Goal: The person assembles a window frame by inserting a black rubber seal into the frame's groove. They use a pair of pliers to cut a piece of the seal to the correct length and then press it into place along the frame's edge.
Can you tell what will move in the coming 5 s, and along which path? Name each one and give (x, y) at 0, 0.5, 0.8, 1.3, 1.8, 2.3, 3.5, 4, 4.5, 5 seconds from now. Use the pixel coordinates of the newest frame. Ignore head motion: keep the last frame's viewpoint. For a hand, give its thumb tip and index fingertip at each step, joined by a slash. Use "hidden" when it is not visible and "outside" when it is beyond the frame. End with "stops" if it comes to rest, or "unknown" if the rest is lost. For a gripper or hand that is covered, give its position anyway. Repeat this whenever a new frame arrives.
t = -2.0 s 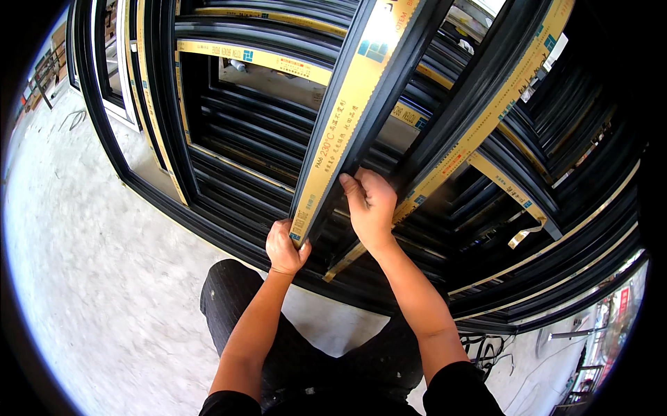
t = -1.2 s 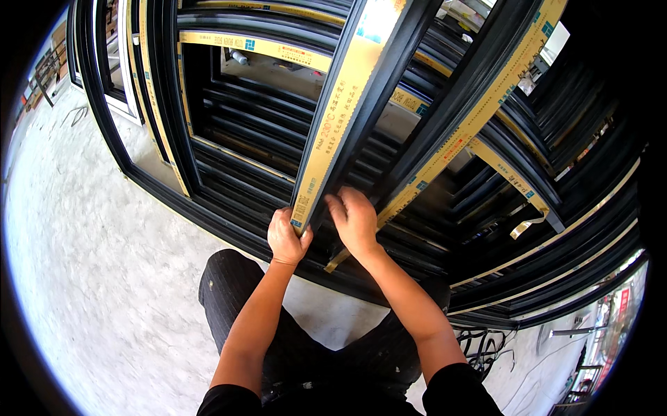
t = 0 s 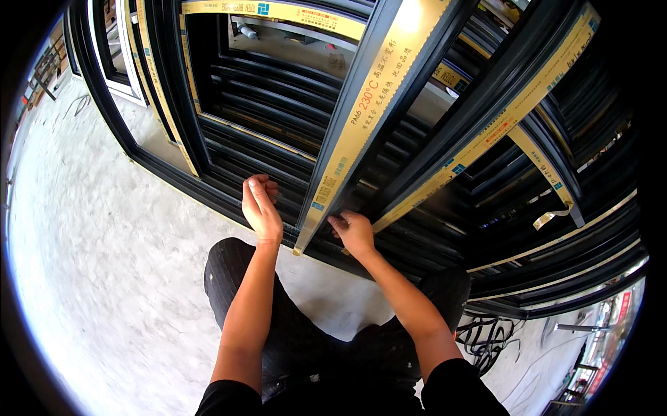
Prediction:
left hand: (252, 179)/(267, 177) (257, 179)/(271, 181) (284, 253)/(296, 260) (369, 370)/(372, 360) (360, 396)/(365, 389) (356, 406)/(365, 398) (370, 411)/(385, 401) stops
right hand: (330, 221)/(336, 225) (318, 230)/(326, 230) (319, 236)/(322, 232) (318, 239)/(322, 233) (317, 238)/(323, 237) (316, 235)/(320, 233) (317, 224)/(324, 224) (323, 214)/(328, 212) (328, 204)/(336, 207) (335, 195)/(340, 197)

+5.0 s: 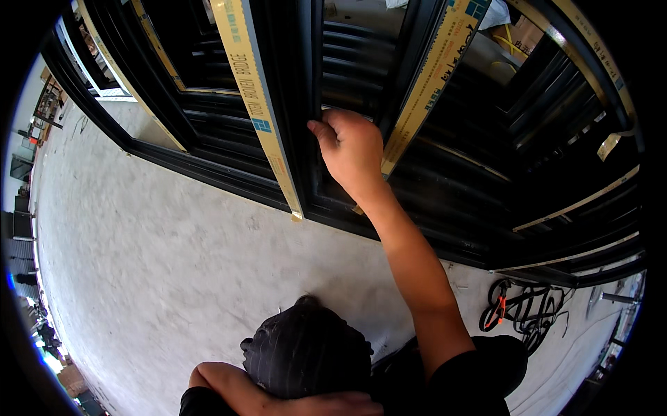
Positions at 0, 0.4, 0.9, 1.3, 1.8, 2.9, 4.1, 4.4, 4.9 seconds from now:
orange-handled pliers: (502, 306) (502, 306) (502, 306) (502, 306) (502, 306) (502, 306) (504, 291) (464, 275) (436, 298)
long tangled black rubber seal: (532, 311) (532, 311) (532, 311) (532, 311) (532, 311) (532, 311) (566, 313) (568, 313) (540, 312)
left hand: outside outside outside/(402, 410) outside outside (366, 295)/(372, 293) (418, 282)/(410, 282) (433, 268)/(423, 281) (337, 222)/(333, 228)
right hand: (313, 124)/(323, 128) (310, 107)/(318, 114) (308, 115)/(320, 130) (314, 176)/(325, 183) (317, 195)/(326, 192) (435, 341)/(437, 335) (466, 304)/(475, 295) (435, 282)/(437, 265) (432, 287)/(432, 277)

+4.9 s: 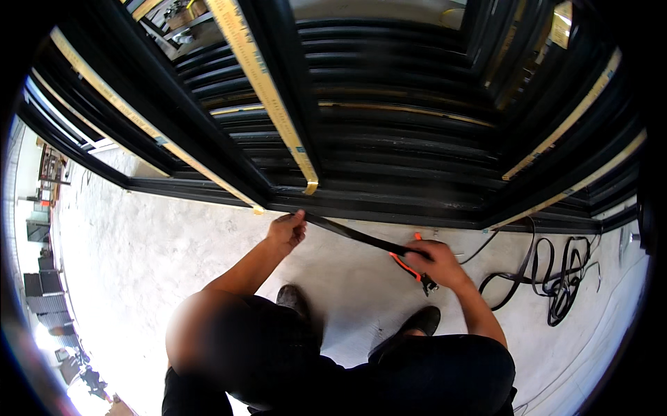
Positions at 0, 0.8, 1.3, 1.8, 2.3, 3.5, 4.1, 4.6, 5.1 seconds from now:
orange-handled pliers: (419, 270) (419, 268) (419, 268) (419, 268) (419, 268) (379, 278) (387, 275) (379, 265) (372, 267)
long tangled black rubber seal: (542, 275) (546, 270) (569, 272) (572, 271) (566, 268) (551, 269) (550, 272) stops
left hand: (302, 208)/(301, 215) (276, 190)/(277, 192) (260, 188)/(267, 189) (261, 189)/(266, 193) (394, 257)/(400, 247) (366, 245)/(363, 252) (369, 250)/(363, 256) (360, 254)/(356, 257) (357, 264)/(352, 266)
right hand: (408, 259)/(409, 248) (472, 241)/(479, 240) (483, 231)/(487, 239) (480, 235)/(483, 240) (418, 278)/(423, 276) (388, 291)/(379, 281) (376, 286)/(383, 268) (371, 276)/(377, 273) (364, 275)/(369, 273)

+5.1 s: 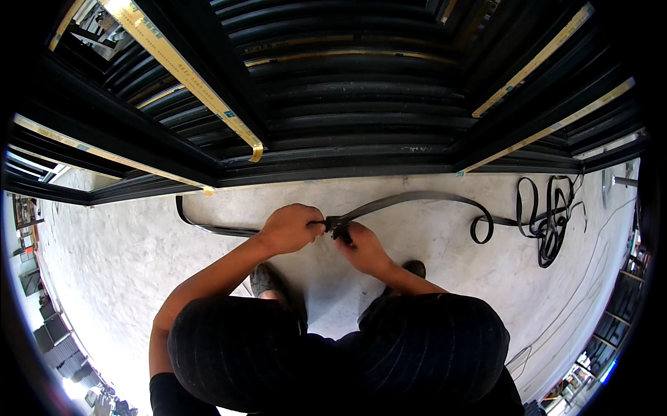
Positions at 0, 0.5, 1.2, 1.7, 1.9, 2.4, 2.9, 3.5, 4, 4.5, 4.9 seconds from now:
orange-handled pliers: (340, 230) (336, 237) (335, 236) (339, 238) (340, 237) (351, 231) (485, 237) stops
short black rubber seal strip: hidden hidden hidden hidden hidden (230, 233) (231, 224) (232, 233) (227, 233) (237, 233) (187, 276)
short black rubber seal strip: hidden hidden hidden hidden hidden hidden hidden hidden hidden (385, 224) (383, 179)
left hand: (322, 229)/(318, 232) (320, 235)/(316, 239) (320, 236)/(315, 241) (322, 240)/(318, 245) (323, 239)/(318, 245) (325, 235)/(322, 242) (322, 204)/(326, 200) (327, 215)/(329, 215) (298, 191)/(301, 196) (148, 220)/(149, 221) (97, 277)/(96, 277)
right hand: (334, 239)/(339, 235) (335, 247)/(339, 242) (334, 246)/(345, 242) (337, 249)/(347, 244) (337, 248)/(345, 242) (358, 236)/(368, 236) (418, 219)/(426, 211) (331, 234)/(339, 231) (303, 237)/(299, 218) (463, 188)/(454, 179) (531, 87)/(519, 69)

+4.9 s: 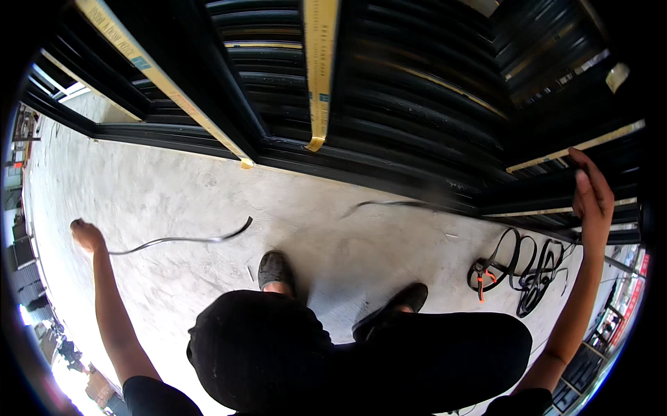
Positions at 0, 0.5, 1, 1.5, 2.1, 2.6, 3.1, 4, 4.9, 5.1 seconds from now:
short black rubber seal strip: (177, 239) (175, 203) (240, 203) stops
short black rubber seal strip: (438, 208) (396, 191) (368, 192) (368, 192) (371, 192) (362, 192) (338, 179) (384, 172) (388, 163) (384, 163)
left hand: (81, 217)/(80, 216) (255, 165)/(238, 156) (266, 157)/(251, 153) (267, 160)/(253, 151) (268, 161)/(254, 151) (265, 159)/(246, 150) (295, 160)/(298, 147) (292, 140)/(291, 137) (319, 148)/(305, 134) (323, 149)/(306, 133)
right hand: (577, 180)/(573, 160) (323, 167)/(317, 160) (295, 145)/(290, 140) (287, 139)/(289, 136) (282, 142)/(287, 135) (307, 169)/(307, 155) (344, 183)/(344, 175) (448, 205)/(451, 200) (440, 186)/(443, 182) (439, 186)/(441, 182)

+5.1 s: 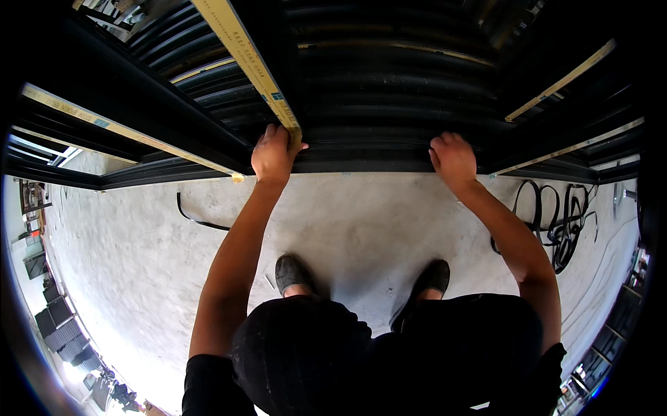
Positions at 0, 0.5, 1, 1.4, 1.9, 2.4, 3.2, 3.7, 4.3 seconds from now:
short black rubber seal strip: (370, 144) (367, 143) (362, 143) (358, 143) (331, 145) (346, 145) (338, 143) (338, 142) (372, 137)
left hand: (306, 146)/(285, 135) (311, 147)/(284, 137) (317, 148)/(287, 139) (318, 147)/(288, 137) (322, 147)/(289, 139) (280, 147)/(273, 141) (314, 147)/(286, 138) (287, 156)/(279, 143) (264, 144)/(264, 141)
right hand: (435, 152)/(436, 147) (429, 151)/(431, 146) (404, 148)/(405, 144) (395, 147)/(398, 140) (336, 146)/(341, 138) (382, 144)/(389, 138) (360, 143)/(363, 138) (360, 145)/(367, 135) (440, 145)/(441, 141)

